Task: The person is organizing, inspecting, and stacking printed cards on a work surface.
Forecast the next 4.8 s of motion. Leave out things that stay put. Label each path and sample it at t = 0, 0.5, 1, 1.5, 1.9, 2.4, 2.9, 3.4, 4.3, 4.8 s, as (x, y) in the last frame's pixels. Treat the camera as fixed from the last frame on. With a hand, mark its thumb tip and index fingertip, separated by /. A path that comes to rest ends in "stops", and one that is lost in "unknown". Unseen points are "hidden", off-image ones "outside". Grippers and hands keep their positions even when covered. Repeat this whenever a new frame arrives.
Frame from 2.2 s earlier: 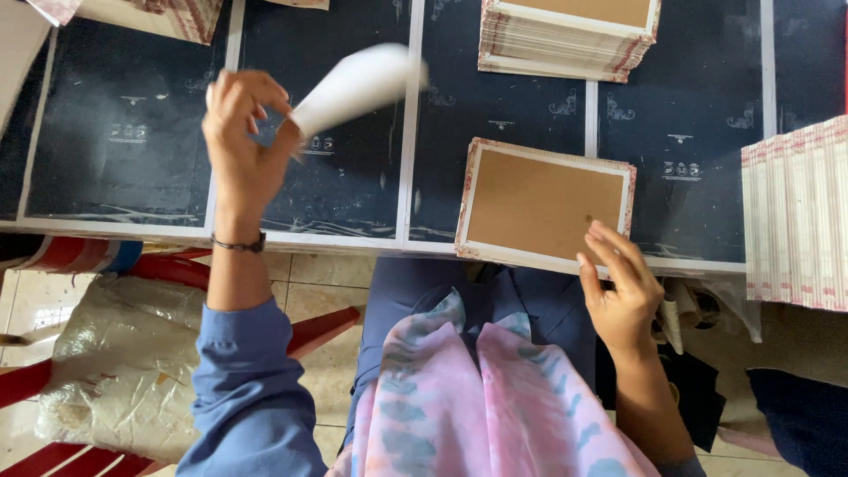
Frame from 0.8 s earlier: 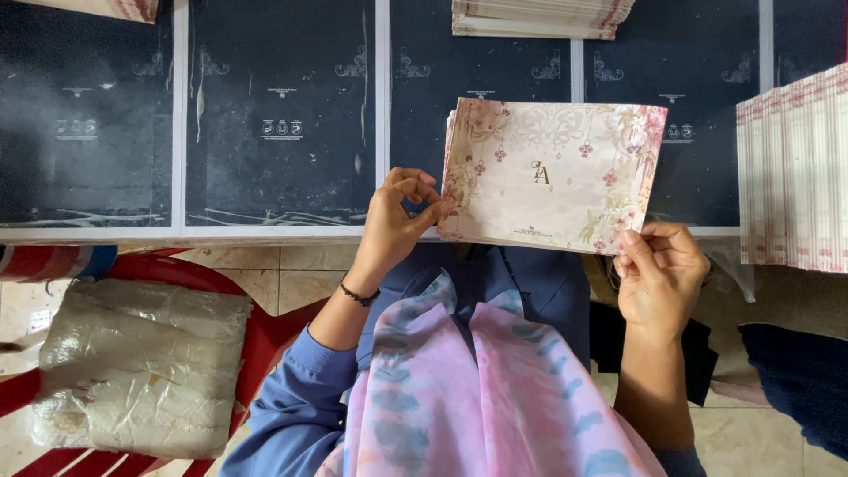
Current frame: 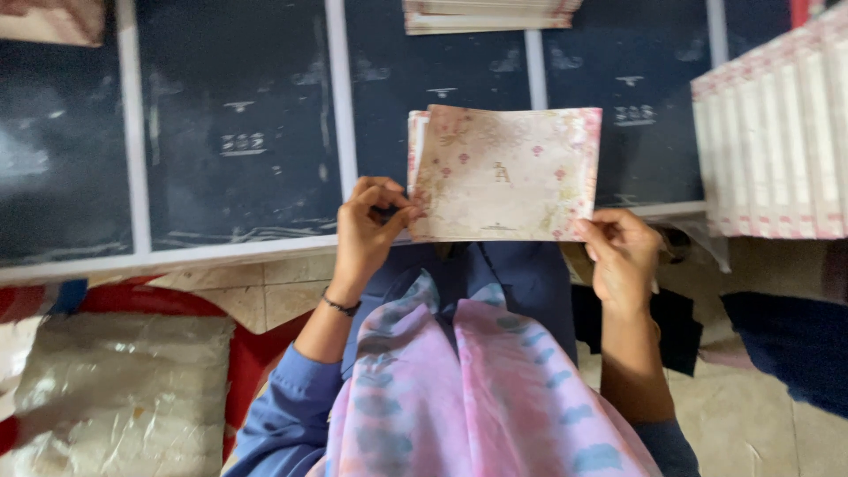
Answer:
brown-backed card board with floral edge: outside outside outside outside outside outside outside outside outside (485, 184)
left hand: (418, 212)/(407, 206) (419, 210)/(408, 208) (415, 205)/(401, 197) (416, 191)/(410, 157) (413, 171)/(416, 139) (411, 169)/(414, 142) (381, 140)/(390, 137) (379, 145)/(383, 143) (382, 146)/(387, 145) (412, 192)/(386, 136)
right hand: (579, 222)/(592, 219) (566, 219)/(580, 220) (568, 222)/(584, 225) (567, 225)/(577, 217) (568, 222)/(575, 215) (522, 190)/(563, 123) (511, 27)/outside outside outside (513, 247)/(554, 196)

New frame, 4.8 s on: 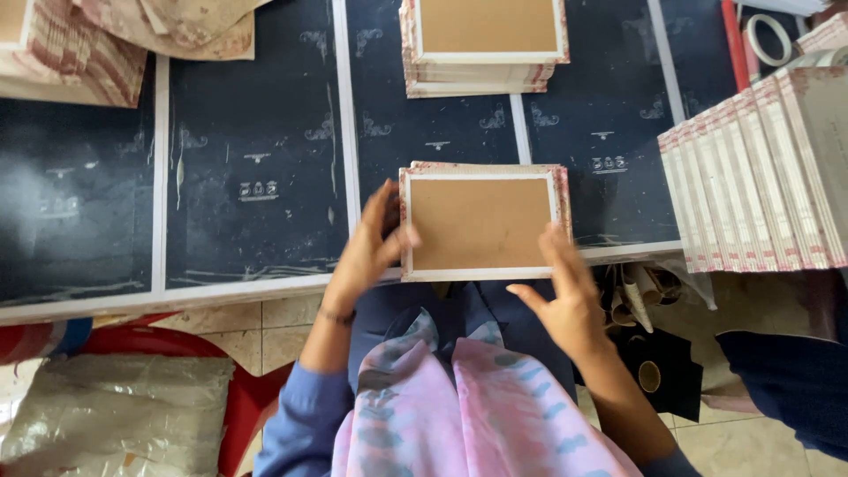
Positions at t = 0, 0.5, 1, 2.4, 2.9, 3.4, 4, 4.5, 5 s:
brown-backed card board with floral edge: (482, 223) (494, 223) (500, 222) (500, 222) (500, 222) (500, 222) (500, 222) (500, 222) hidden
floral printed sheet with monogram: hidden hidden hidden (271, 189) (270, 178) (195, 139) (214, 143) (442, 176) (504, 216)
left hand: (417, 232)/(393, 183) (461, 280)/(405, 195) (353, 188)/(337, 156) (301, 275)/(301, 251) (321, 228)/(318, 225) (105, 138)/(102, 133) (69, 103)/(103, 128) (339, 156)/(365, 154) (421, 250)/(415, 247)
right hand: (510, 282)/(545, 234) (534, 282)/(579, 215) (599, 220)/(603, 207) (603, 204)/(603, 190) (390, 238)/(375, 222) (348, 235)/(340, 223) (410, 192)/(408, 176) (521, 235)/(531, 223) (592, 261)/(597, 255)

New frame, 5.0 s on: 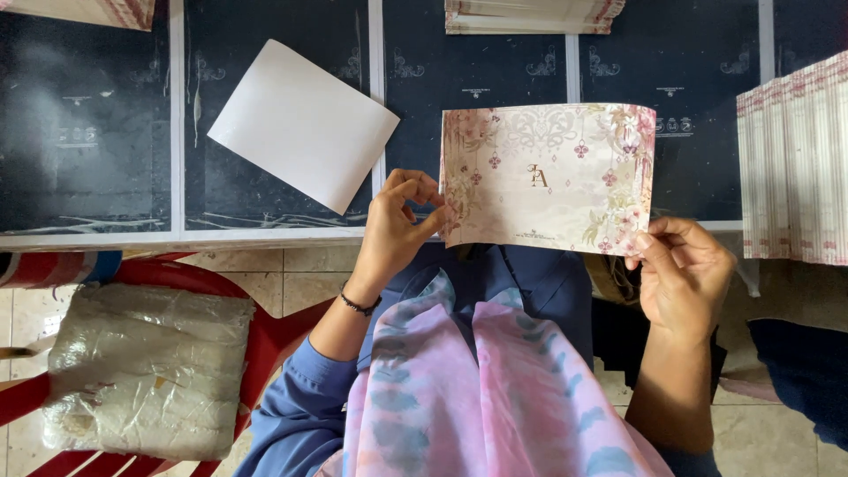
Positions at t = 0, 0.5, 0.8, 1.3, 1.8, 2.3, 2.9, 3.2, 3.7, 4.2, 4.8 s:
brown-backed card board with floral edge: outside outside outside outside outside outside outside outside outside (541, 181) (532, 175)
left hand: (449, 208)/(443, 204) (446, 196)/(445, 195) (447, 198)/(446, 196) (449, 197)/(442, 195) (447, 197)/(442, 195) (451, 202)/(454, 156) (453, 202)/(454, 152) (454, 203)/(453, 155) (449, 197)/(457, 163) (388, 175)/(397, 147) (310, 194)/(310, 182)
right hand: (640, 236)/(647, 229) (636, 240)/(640, 234) (631, 238)/(637, 234) (616, 230)/(627, 226) (610, 230)/(623, 225) (617, 236)/(618, 202) (607, 206)/(623, 198) (588, 90)/(607, 88) outside (564, 236)/(556, 229) (541, 244)/(550, 222)

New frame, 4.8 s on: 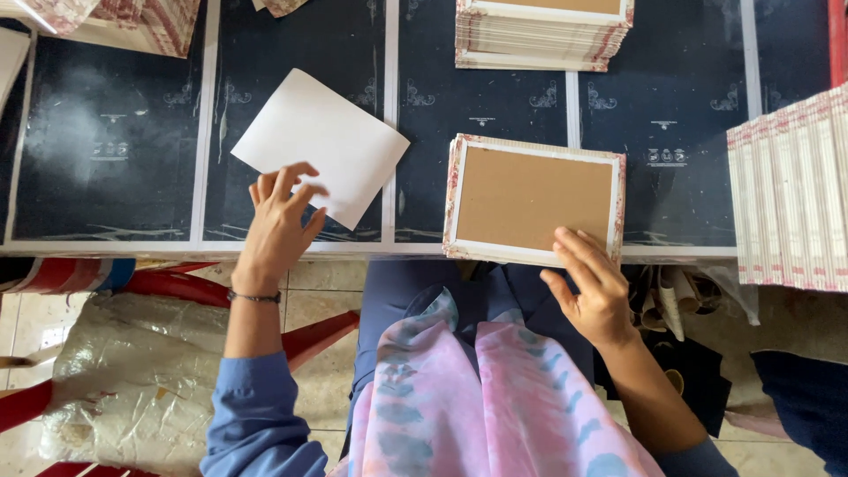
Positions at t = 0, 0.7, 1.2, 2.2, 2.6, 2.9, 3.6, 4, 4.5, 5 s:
floral printed sheet with monogram: (321, 147) (299, 120) (448, 178) (553, 193) (549, 202) (548, 202) (532, 204) (528, 207) (536, 205) (537, 205)
left hand: (323, 212)/(323, 200) (252, 96)/(241, 108) (398, 130)/(384, 142) (454, 229)/(442, 227) (452, 233)/(442, 230) (455, 234)/(443, 230) (456, 235)/(442, 230) (459, 235)/(442, 232) (457, 234)/(444, 217) (457, 226)/(454, 197)
right hand: (543, 266)/(552, 246) (610, 239)/(601, 224) (577, 215)/(587, 214) (635, 266)/(637, 260) (628, 263)/(630, 259) (625, 260)/(627, 256) (610, 255)/(618, 250) (606, 254)/(614, 251) (609, 257)/(628, 251) (608, 256)/(613, 233)

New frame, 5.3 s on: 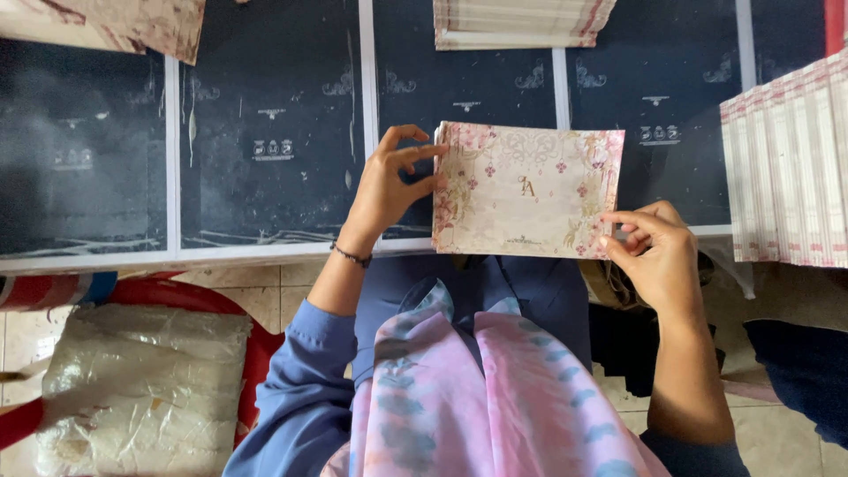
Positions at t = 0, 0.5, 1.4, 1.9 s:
left hand: (446, 180)/(447, 150) (446, 182)/(448, 150) (412, 159)/(417, 151) (406, 157)/(414, 156)
right hand: (605, 238)/(605, 215) (549, 201)/(589, 140) (574, 35)/outside outside

